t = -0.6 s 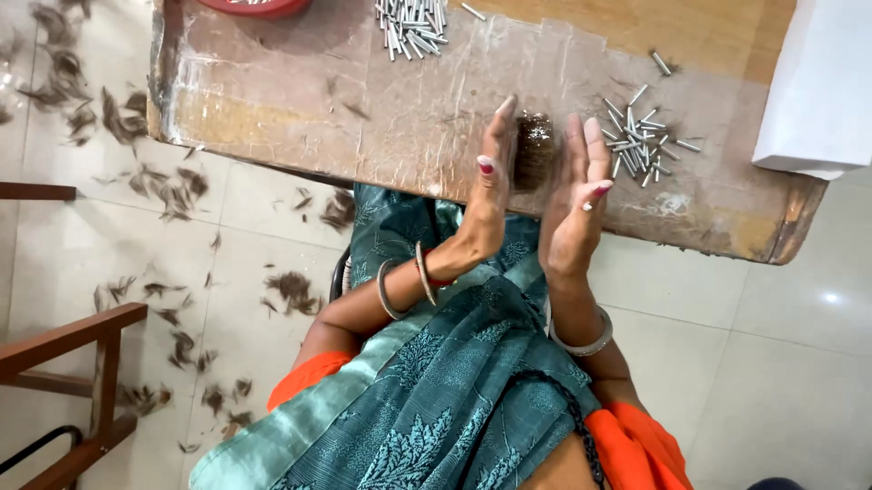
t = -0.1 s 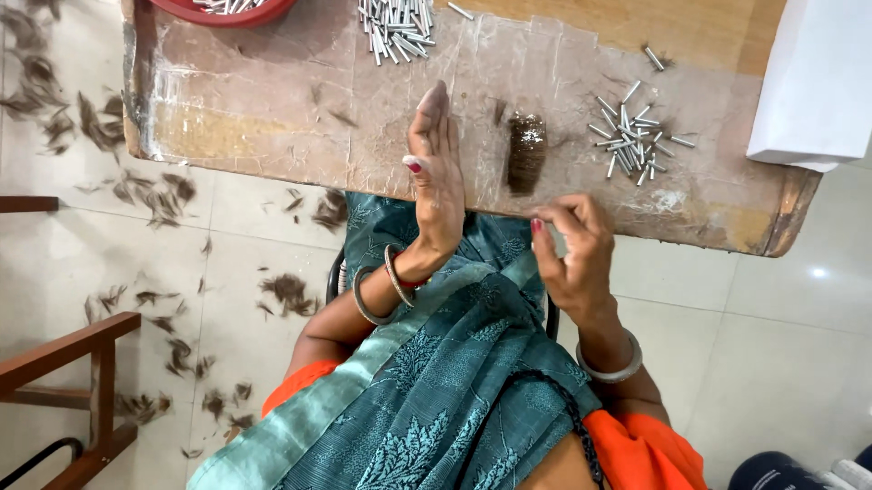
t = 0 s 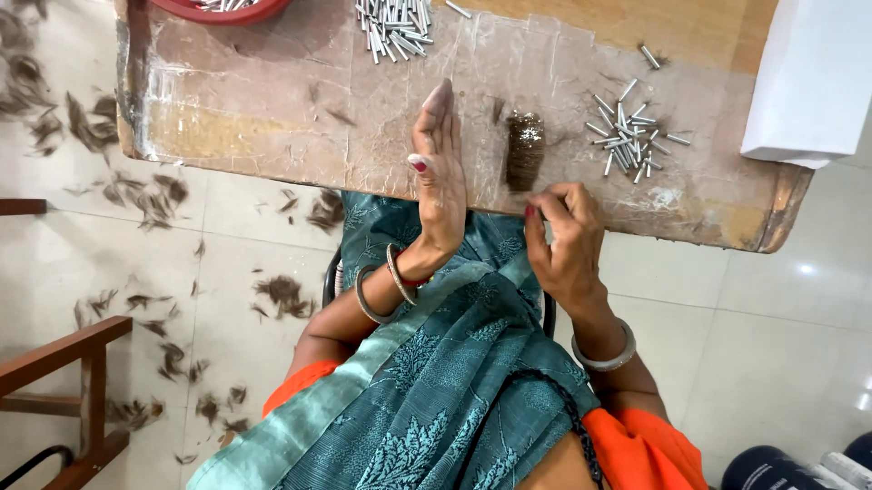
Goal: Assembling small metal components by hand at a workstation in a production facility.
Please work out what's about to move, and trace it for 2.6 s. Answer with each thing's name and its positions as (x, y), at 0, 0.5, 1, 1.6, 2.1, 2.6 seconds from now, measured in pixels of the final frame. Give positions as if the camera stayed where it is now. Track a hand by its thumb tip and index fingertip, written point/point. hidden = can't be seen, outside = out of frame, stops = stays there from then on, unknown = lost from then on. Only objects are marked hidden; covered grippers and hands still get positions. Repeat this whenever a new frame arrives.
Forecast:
small tuft of brown bristles: hidden hidden (518, 170) (512, 190) (545, 197) (554, 195)
left hand: (414, 162)/(430, 93) (411, 154)/(434, 84) (435, 149)/(448, 87) (504, 201)/(508, 178) (527, 213)/(540, 171) (535, 205)/(545, 197)
right hand: (534, 210)/(528, 202) (525, 183)/(534, 172) (525, 174)/(532, 178) (517, 190)/(526, 185) (554, 203)/(553, 194) (556, 209)/(559, 202)

